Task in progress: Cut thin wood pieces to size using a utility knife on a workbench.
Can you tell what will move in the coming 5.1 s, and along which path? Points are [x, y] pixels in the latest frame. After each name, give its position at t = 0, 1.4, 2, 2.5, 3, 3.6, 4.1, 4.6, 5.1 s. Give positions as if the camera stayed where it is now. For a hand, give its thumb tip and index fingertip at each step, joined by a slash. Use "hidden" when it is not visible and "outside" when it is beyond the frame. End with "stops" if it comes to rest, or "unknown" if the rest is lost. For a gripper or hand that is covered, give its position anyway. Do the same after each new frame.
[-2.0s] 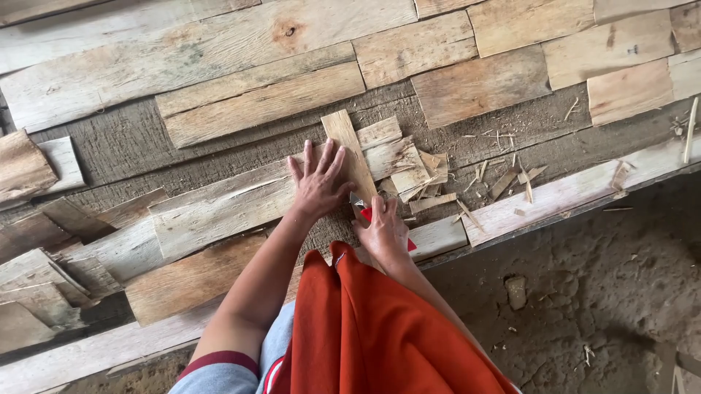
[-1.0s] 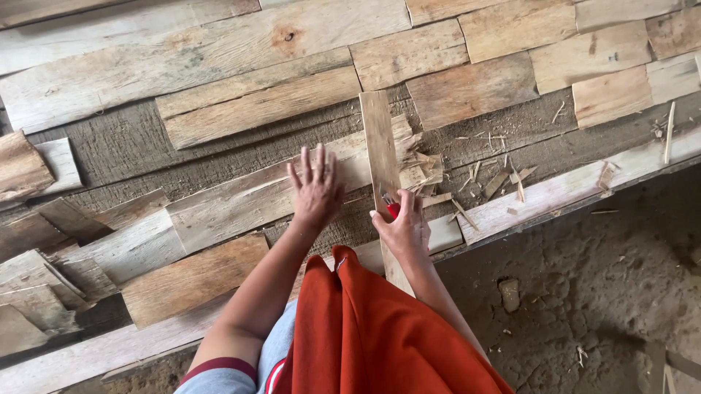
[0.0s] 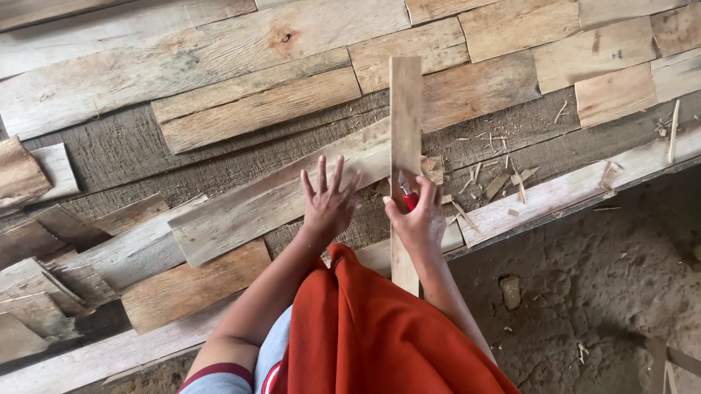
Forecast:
red utility knife: [411, 199] [367, 216] [364, 219] [361, 219] [380, 207] [372, 187] [360, 146] [363, 161] [366, 176]
narrow wooden straightedge slat: [405, 170] [362, 191] [362, 196] [362, 199] [361, 204] [358, 199] stops
long pale veneer strip: [294, 193] [273, 188] stops
left hand: [353, 203]/[359, 174] [347, 171]/[343, 145] [354, 177]/[345, 144] [359, 183]/[345, 144] [358, 185]/[343, 144] [356, 185]/[344, 144] [351, 183]/[346, 145] [344, 182]/[346, 143] [358, 179]/[345, 142]
right hand: [390, 201]/[418, 180] [355, 225]/[373, 200] [352, 228]/[372, 205] [351, 226]/[370, 208] [366, 210]/[379, 201] [364, 187]/[369, 183] [358, 158]/[363, 155] [356, 157]/[362, 147] [367, 186]/[372, 178]

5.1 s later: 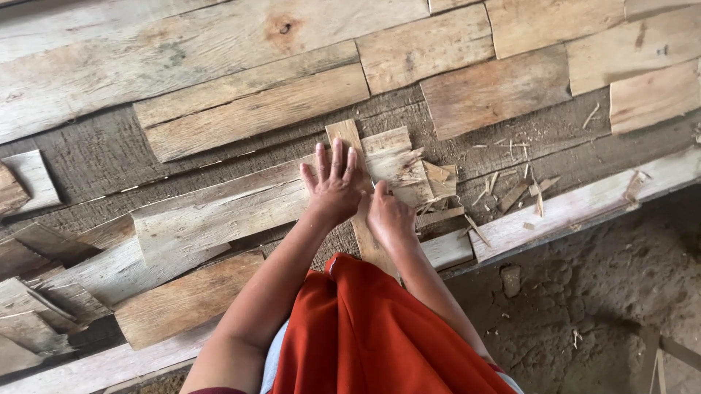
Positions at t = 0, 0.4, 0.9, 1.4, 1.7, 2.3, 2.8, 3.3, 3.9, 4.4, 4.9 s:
red utility knife: [375, 187] [377, 186] [379, 185] [388, 180] [388, 200] [385, 204] [386, 190] hidden hidden [374, 186] hidden
right hand: [375, 200]/[381, 189] [384, 222]/[387, 209] [377, 194]/[384, 195] [381, 184]/[388, 183] [383, 206]/[388, 205] [378, 205]/[384, 206] [380, 195]/[386, 196] [365, 165]/[372, 163] [364, 169]/[370, 155] [373, 200]/[380, 189] [381, 225]/[386, 218]

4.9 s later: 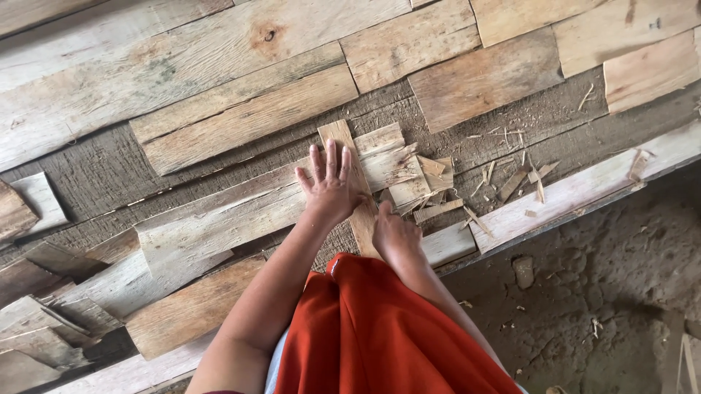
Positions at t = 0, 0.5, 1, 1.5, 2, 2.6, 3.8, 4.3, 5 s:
right hand: [378, 223]/[383, 216] [359, 164]/[366, 152] [360, 170]/[364, 161] [373, 204]/[379, 194] [382, 209]/[387, 208] [359, 168]/[365, 160] [377, 222]/[386, 215] [369, 182]/[376, 175] [365, 187]/[371, 176]

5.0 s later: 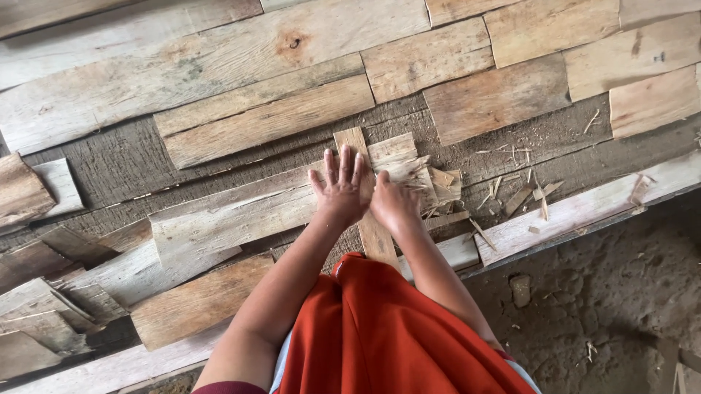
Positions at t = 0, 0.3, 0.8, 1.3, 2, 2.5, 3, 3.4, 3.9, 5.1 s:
narrow wooden straightedge slat: [371, 227] [369, 224] [373, 224] [377, 226] [362, 262] stops
long pale veneer strip: [285, 202] [285, 202] [285, 202] [285, 202] [282, 203] [289, 200] [294, 213] stops
left hand: [371, 202]/[361, 157] [374, 208]/[359, 157] [373, 207]/[360, 157] [363, 191]/[351, 152] [341, 197]/[334, 175] [357, 206]/[359, 207] [357, 199]/[387, 200] [370, 202]/[378, 205] [381, 209]/[382, 208] [383, 208]/[384, 209]
right hand: [376, 191]/[382, 181] [384, 215]/[388, 202] [388, 229]/[397, 225] [372, 258]/[398, 232] [372, 227]/[368, 208] [407, 162]/[419, 156] [417, 159]/[431, 152] [412, 177]/[416, 172] [431, 182]/[439, 168] [384, 208]/[389, 206]

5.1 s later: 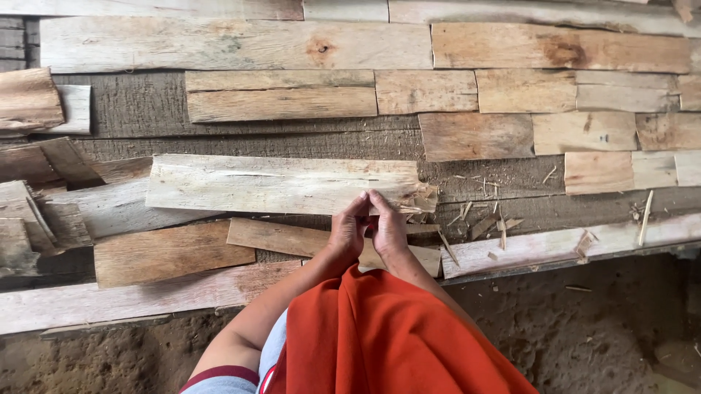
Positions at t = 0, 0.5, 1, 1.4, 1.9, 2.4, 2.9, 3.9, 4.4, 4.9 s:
red utility knife: [371, 224] [371, 224] [371, 224] [371, 218] [372, 175] [366, 177] [365, 179] [362, 156] stops
long pale veneer strip: [283, 185] [280, 189] [276, 173] [272, 170] [267, 156] stops
left hand: [364, 197]/[365, 200] [364, 197]/[364, 200] [346, 174]/[352, 185] [351, 176]/[365, 188] [353, 173]/[348, 147] [352, 166]/[345, 143] [356, 161]/[345, 138] [352, 164]/[346, 138] [355, 164]/[352, 136] [353, 164]/[351, 136]
right hand: [367, 190]/[371, 192] [366, 190]/[368, 189] [362, 213]/[371, 200] [379, 232]/[379, 218] [373, 196]/[377, 166] [367, 197]/[372, 168] [366, 199]/[370, 172] [360, 173]/[366, 141] stops

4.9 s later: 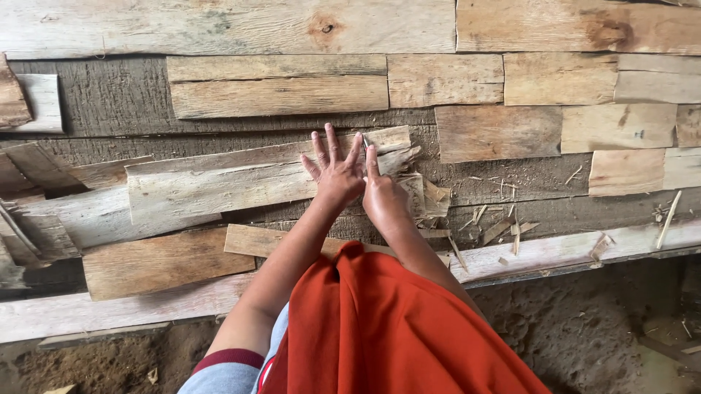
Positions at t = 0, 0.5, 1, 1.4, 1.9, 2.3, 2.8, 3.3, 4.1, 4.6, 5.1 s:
red utility knife: [367, 160] [373, 161] [370, 157] [368, 155] [374, 160] [367, 234] stops
long pale veneer strip: [269, 176] [269, 176] [269, 176] [269, 176] [269, 176] [269, 176] [269, 176] [269, 176] [269, 176] [255, 194] [249, 194]
short ragged veneer offcut: hidden hidden hidden hidden hidden [394, 152] [392, 173] [403, 197] [481, 242] [470, 242] [470, 242]
left hand: [361, 168]/[359, 135] [362, 170]/[359, 138] [364, 168]/[361, 136] [362, 170]/[362, 135] [356, 171]/[359, 136] [348, 169]/[351, 135] [353, 168]/[352, 133] [356, 180]/[361, 147] [395, 220]/[407, 212] [329, 200]/[340, 193] [295, 183]/[300, 187]
right hand: [370, 181]/[374, 148] [379, 180]/[384, 146] [374, 179]/[377, 146] [370, 178]/[374, 145] [377, 178]/[382, 147] [391, 191]/[391, 186] [393, 178]/[395, 171] [407, 230]/[412, 188] [418, 213]/[408, 190] [361, 201]/[365, 184] [374, 172]/[377, 154]

